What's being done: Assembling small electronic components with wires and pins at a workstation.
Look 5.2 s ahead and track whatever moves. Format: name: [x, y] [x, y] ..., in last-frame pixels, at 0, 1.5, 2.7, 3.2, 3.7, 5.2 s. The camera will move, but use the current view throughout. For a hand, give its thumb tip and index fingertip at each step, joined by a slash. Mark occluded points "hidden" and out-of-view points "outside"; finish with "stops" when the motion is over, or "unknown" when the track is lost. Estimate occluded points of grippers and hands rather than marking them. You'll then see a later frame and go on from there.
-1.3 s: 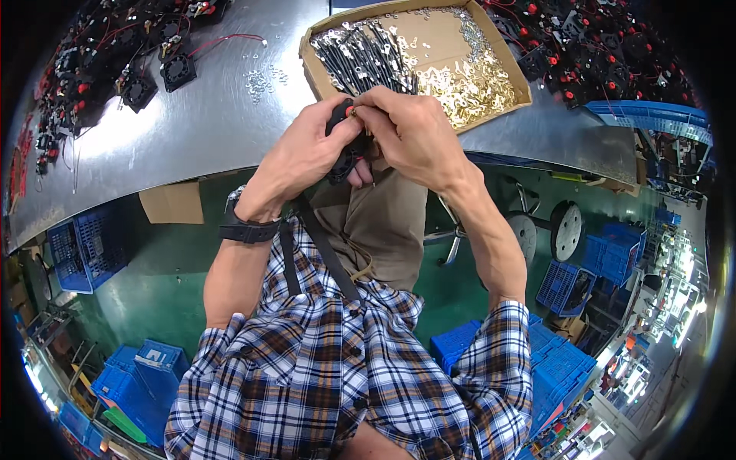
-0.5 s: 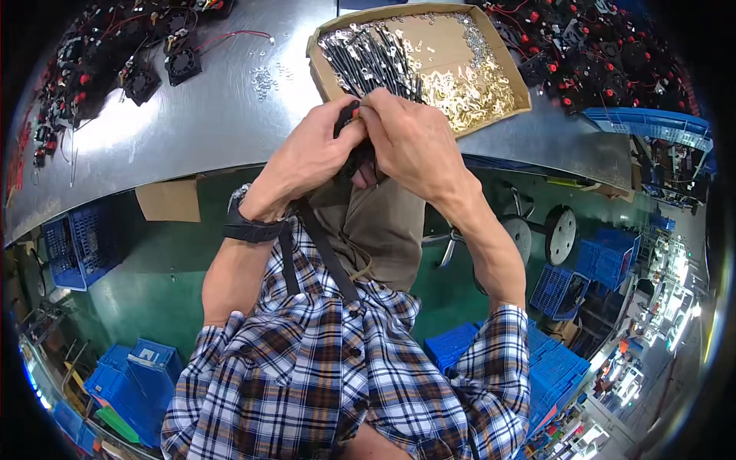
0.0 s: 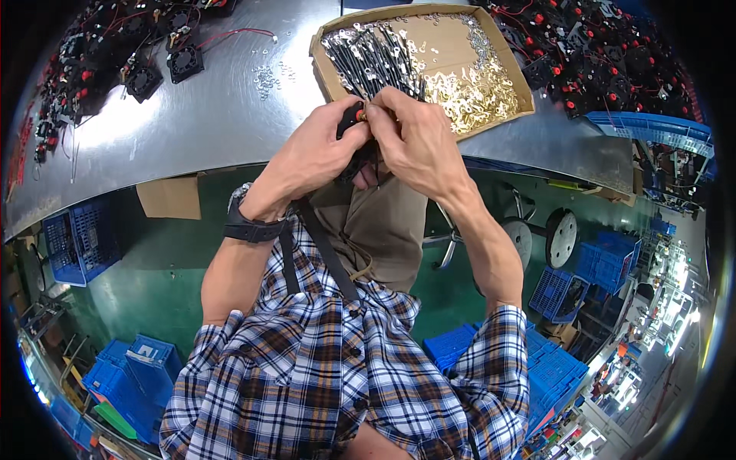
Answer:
black fan assembly with red lead: [184, 62] [184, 62] [184, 62] [184, 62] [181, 43] [197, 22]
right hand: [371, 110]/[377, 116] [378, 129]/[379, 117] [393, 124]/[400, 108] [480, 126]/[474, 126] [497, 127]/[496, 125] [490, 121]/[495, 116]

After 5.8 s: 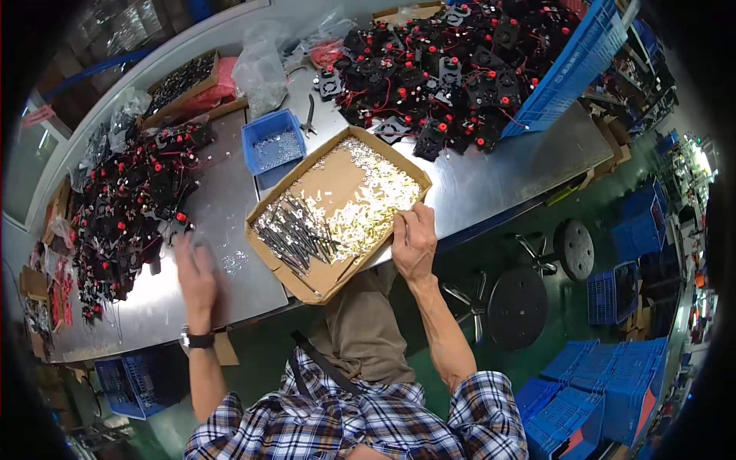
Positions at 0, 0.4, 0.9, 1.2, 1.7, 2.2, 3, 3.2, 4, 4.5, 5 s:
black terminal plate assembly with fan and red post: hidden hidden hidden hidden hidden [458, 140] [261, 288] [285, 317] [300, 300] [306, 274] [304, 269]
left hand: [194, 250]/[184, 235] [251, 261]/[215, 231] [231, 246]/[211, 221] [248, 249]/[243, 218] [234, 254]/[236, 240] [204, 250]/[207, 244] [273, 282]/[279, 260] [298, 320]/[299, 298] [315, 301]/[312, 277] [318, 270]/[314, 246] [306, 278]/[302, 237]
right hand: [400, 219]/[402, 214] [408, 214]/[410, 208] [409, 214]/[410, 209] [411, 212]/[413, 206] [418, 143]/[443, 139] [453, 137]/[457, 134] [335, 352]/[326, 335] [372, 247]/[365, 237] [353, 218]/[355, 214] [358, 211]/[367, 212] [315, 262]/[318, 268]

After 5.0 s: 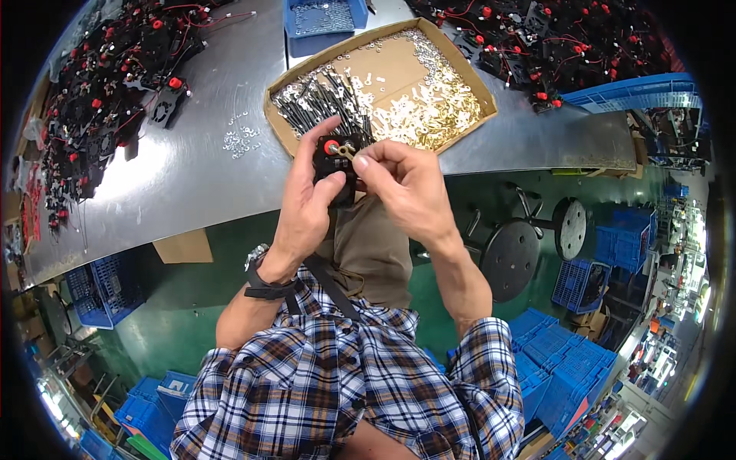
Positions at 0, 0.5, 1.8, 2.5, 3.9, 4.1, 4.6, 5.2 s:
black terminal plate assembly with fan and red post: [335, 166] [323, 168] [333, 190] [336, 188] [333, 191] [332, 190] [315, 181] [309, 173]
brass ring terminal lug: [346, 152] [323, 164] [327, 173] [332, 173] hidden hidden [313, 168] [304, 162]
left hand: [336, 178]/[338, 124] [324, 166]/[321, 126] [334, 176]/[345, 154] [337, 176]/[348, 159] [340, 179]/[346, 155] [340, 182]/[348, 160] [327, 174]/[332, 151] [323, 168]/[321, 141]
right hand: [355, 160]/[354, 168] [341, 178]/[339, 187] [372, 90]/[371, 86] [344, 154]/[346, 152] [325, 173]/[345, 168] [333, 166]/[346, 156] [371, 100]/[383, 105] [358, 185]/[365, 185]

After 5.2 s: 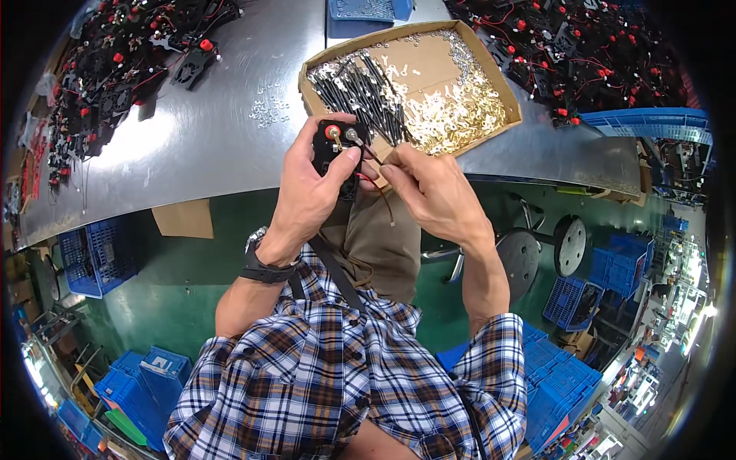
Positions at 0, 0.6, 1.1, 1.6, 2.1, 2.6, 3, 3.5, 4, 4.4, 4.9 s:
black terminal plate assembly with fan and red post: [339, 152] [260, 184] [276, 175] [309, 166] [341, 163] [350, 158] [351, 158] [354, 159] [349, 156] stops
brass ring terminal lug: [336, 140] [252, 175] [271, 165] [309, 159] [338, 152] [348, 148] stops
short black wire with ring terminal: [371, 155] [282, 194] [307, 190] [335, 187] [364, 183] [370, 179] [369, 177] [372, 179] hidden hidden hidden
left hand: [356, 148]/[355, 122] [276, 171]/[273, 159] [296, 165]/[292, 152] [331, 162]/[325, 147] [362, 161]/[360, 144] [371, 156]/[369, 146] [370, 156]/[368, 146] [372, 155]/[371, 146] [372, 156]/[370, 149] [371, 154]/[370, 148] [372, 162]/[369, 151]
right hand: [387, 170]/[393, 172] [298, 128]/[292, 119] [306, 129]/[310, 125] [331, 156]/[335, 150] [469, 84]/[469, 77] [455, 64]/[454, 66] [437, 70]/[433, 62] [432, 71]/[437, 70] [370, 146]/[375, 144] [372, 146]/[370, 141] [376, 153]/[374, 146]

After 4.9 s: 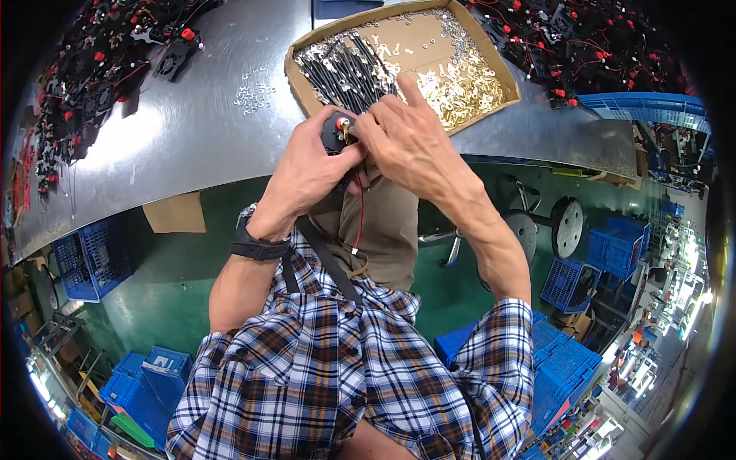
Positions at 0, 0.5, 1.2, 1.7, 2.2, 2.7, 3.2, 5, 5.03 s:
black terminal plate assembly with fan and red post: [339, 139] [340, 139] [341, 139] [348, 140] [339, 140] [300, 132] hidden hidden hidden
black terminal plate assembly with fan and red post: hidden hidden hidden hidden hidden hidden [484, 26] [341, 145] [344, 144]
left hand: [366, 143]/[363, 133] [364, 145]/[366, 128] [366, 147]/[365, 130] [362, 155]/[366, 129] [371, 155]/[355, 132] [322, 132]/[314, 109] [131, 30]/[116, 0] [362, 149]/[350, 98] [364, 149]/[351, 98]
right hand: [371, 135]/[369, 128] [371, 142]/[362, 124] [359, 133]/[369, 128] [360, 143]/[359, 104] [352, 156]/[344, 116] [452, 96]/[455, 76] [470, 25]/[490, 37] [426, 109]/[408, 105] [425, 113]/[407, 111]

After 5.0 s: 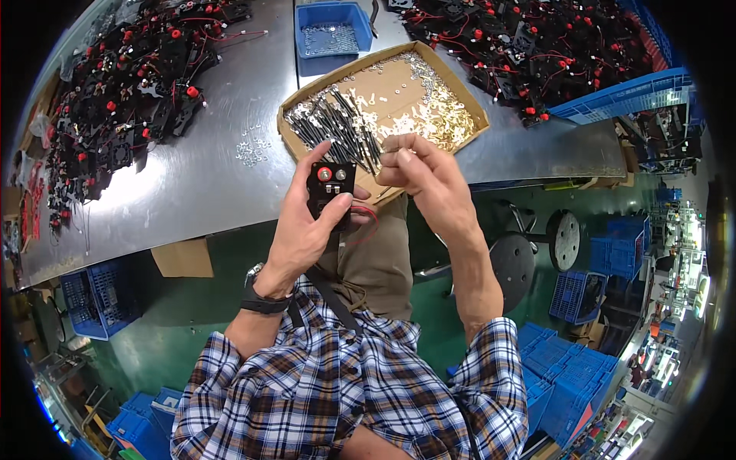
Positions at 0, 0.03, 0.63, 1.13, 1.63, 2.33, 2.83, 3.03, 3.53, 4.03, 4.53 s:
black terminal plate assembly with fan and red post: [331, 191] [333, 190] [338, 195] [317, 201] [258, 216] [283, 203] [302, 201] [306, 200] [317, 198] [329, 191] [329, 188]
short black wire with ring terminal: hidden hidden [371, 183] [342, 198] hidden hidden hidden hidden [343, 198] [353, 208] [355, 205]
left hand: [349, 193]/[336, 149] [350, 192]/[337, 148] [355, 193]/[350, 164] [334, 193]/[327, 173] [271, 206]/[266, 194] [300, 198]/[298, 185] [320, 197]/[317, 185] [323, 195]/[319, 185] [334, 194]/[332, 185] [346, 188]/[343, 178] [350, 190]/[347, 178]
right hand: [401, 152]/[386, 149] [400, 155]/[386, 155] [379, 188]/[379, 175] [354, 205]/[348, 196] [281, 162]/[279, 155] [301, 186]/[304, 185] [318, 186]/[317, 180] [323, 189]/[321, 182] [378, 148]/[373, 139] [402, 91]/[404, 90] [352, 175]/[352, 170]

